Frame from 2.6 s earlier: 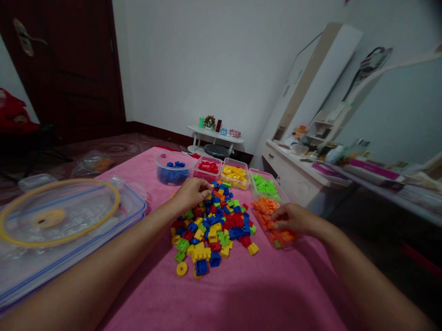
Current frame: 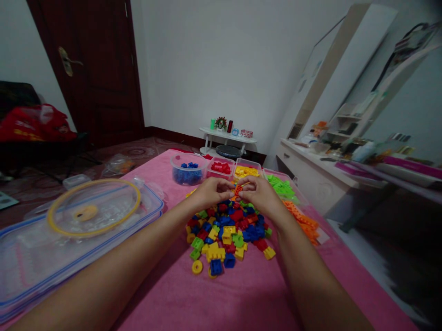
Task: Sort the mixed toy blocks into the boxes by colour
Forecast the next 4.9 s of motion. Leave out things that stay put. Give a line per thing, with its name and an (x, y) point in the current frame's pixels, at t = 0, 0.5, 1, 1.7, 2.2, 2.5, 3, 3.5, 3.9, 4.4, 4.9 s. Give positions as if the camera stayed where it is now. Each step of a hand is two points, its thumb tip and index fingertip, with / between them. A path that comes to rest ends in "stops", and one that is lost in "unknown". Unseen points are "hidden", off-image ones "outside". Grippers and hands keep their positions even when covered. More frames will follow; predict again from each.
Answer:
handful of red toy blocks: hidden hidden hidden hidden (219, 195) (218, 193) (217, 191) (216, 189) (220, 193) (220, 173) (223, 166)
left hand: (234, 196)/(236, 191) (235, 195)/(234, 193) (233, 199)/(235, 198) (228, 196)/(226, 199) (221, 189)/(223, 191) (215, 204)/(217, 203) (208, 215)/(215, 214) (220, 183)/(221, 186) (222, 177)/(226, 187) (227, 167)/(226, 170) (232, 152)/(230, 155)
right hand: (240, 194)/(237, 186) (239, 194)/(236, 187) (287, 195)/(284, 190) (244, 227)/(243, 219) (237, 208)/(231, 200) (227, 213)/(223, 206) (229, 213)/(228, 206) (234, 208)/(233, 207) (230, 189)/(227, 180) (248, 177)/(245, 172) (250, 181)/(247, 177)

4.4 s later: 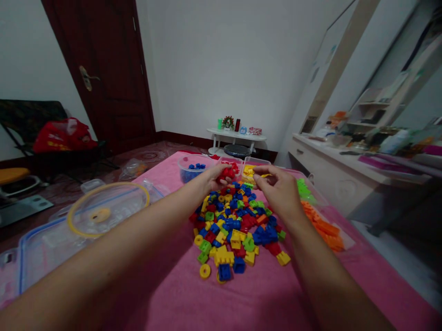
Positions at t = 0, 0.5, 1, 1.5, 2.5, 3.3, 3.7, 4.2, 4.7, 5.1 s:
left hand: (233, 167)/(233, 170) (239, 151)/(237, 154) (243, 185)/(238, 186) (236, 187)/(232, 183) (236, 188)/(234, 192) (220, 191)/(222, 191) (218, 191)/(222, 192) (223, 192)/(225, 193) (218, 205)/(222, 200) (229, 222)/(237, 213)
right hand: (255, 176)/(253, 171) (259, 180)/(256, 176) (251, 198)/(251, 188) (243, 188)/(238, 179) (250, 188)/(247, 196) (246, 192)/(243, 189) (245, 190)/(237, 186) (246, 199)/(238, 196) (235, 205)/(228, 194) (243, 201)/(240, 199)

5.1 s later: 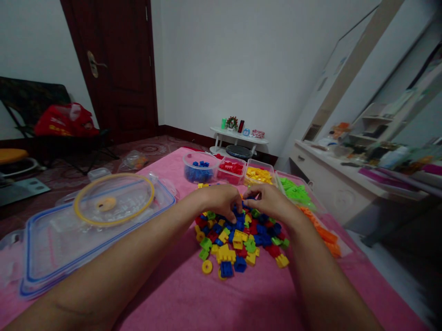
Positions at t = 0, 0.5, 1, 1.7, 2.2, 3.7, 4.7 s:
handful of blue toy blocks: hidden hidden hidden (238, 188) (232, 181) hidden hidden
left hand: (233, 221)/(241, 213) (235, 218)/(243, 218) (231, 205)/(239, 206) (236, 176)/(242, 184) (238, 168)/(240, 171) (227, 204)/(230, 200) (236, 192)/(237, 190)
right hand: (247, 202)/(244, 200) (262, 215)/(258, 207) (246, 221)/(241, 214) (244, 186)/(244, 182) (248, 179)/(249, 176) unknown

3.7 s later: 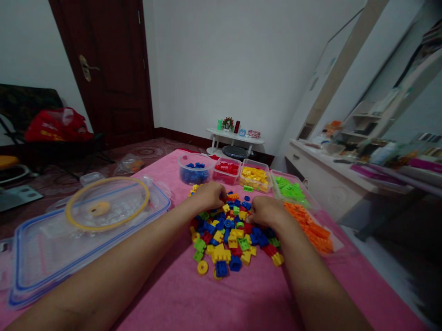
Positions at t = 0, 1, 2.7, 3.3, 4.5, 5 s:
handful of red toy blocks: hidden (233, 193) (233, 166) hidden hidden hidden
left hand: (222, 204)/(225, 200) (230, 191)/(232, 189) unknown

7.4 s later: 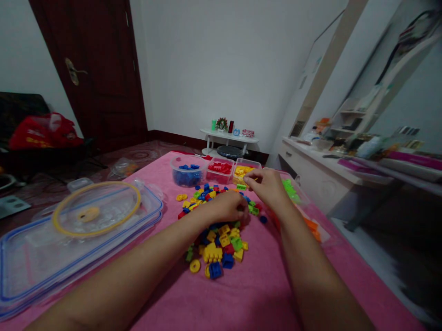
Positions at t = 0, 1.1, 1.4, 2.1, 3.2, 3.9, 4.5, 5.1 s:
blue toy block: hidden hidden (246, 193) (254, 176) hidden hidden hidden hidden
green toy block: hidden hidden hidden hidden (224, 204) (217, 182) hidden hidden
left hand: (246, 219)/(249, 219) (224, 211)/(230, 203) (224, 209)/(228, 204) (220, 200)/(227, 201) (217, 204)/(226, 207) (217, 188)/(226, 183) (205, 206)/(209, 199) (206, 211)/(207, 206)
right hand: (247, 179)/(243, 180) (250, 210)/(250, 204) (247, 200)/(246, 195) (248, 181)/(249, 172) (247, 202)/(242, 196) (237, 197)/(235, 190) (245, 202)/(241, 198) (236, 208)/(232, 202)

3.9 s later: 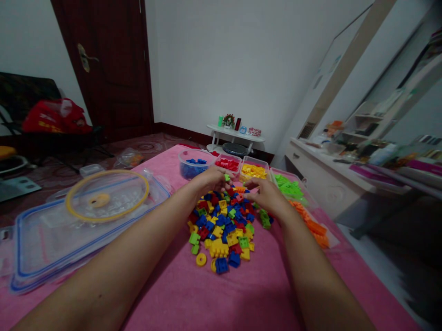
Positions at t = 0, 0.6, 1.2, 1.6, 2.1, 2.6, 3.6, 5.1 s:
handful of red toy blocks: hidden hidden (241, 199) (244, 192) (246, 177) (243, 178) (231, 157) hidden
left hand: (227, 184)/(236, 180) (213, 202)/(217, 194) (214, 206)/(215, 202) (233, 198)/(228, 195) (241, 173)/(236, 178) (234, 170)/(235, 173) (238, 144)/(237, 148) (244, 181)/(240, 186)
right hand: (246, 195)/(244, 188) (253, 200)/(249, 196) (243, 206)/(240, 200) (245, 197)/(243, 197) (248, 180)/(249, 178) (244, 181)/(243, 181) (258, 178)/(260, 176) (240, 178)/(240, 181)

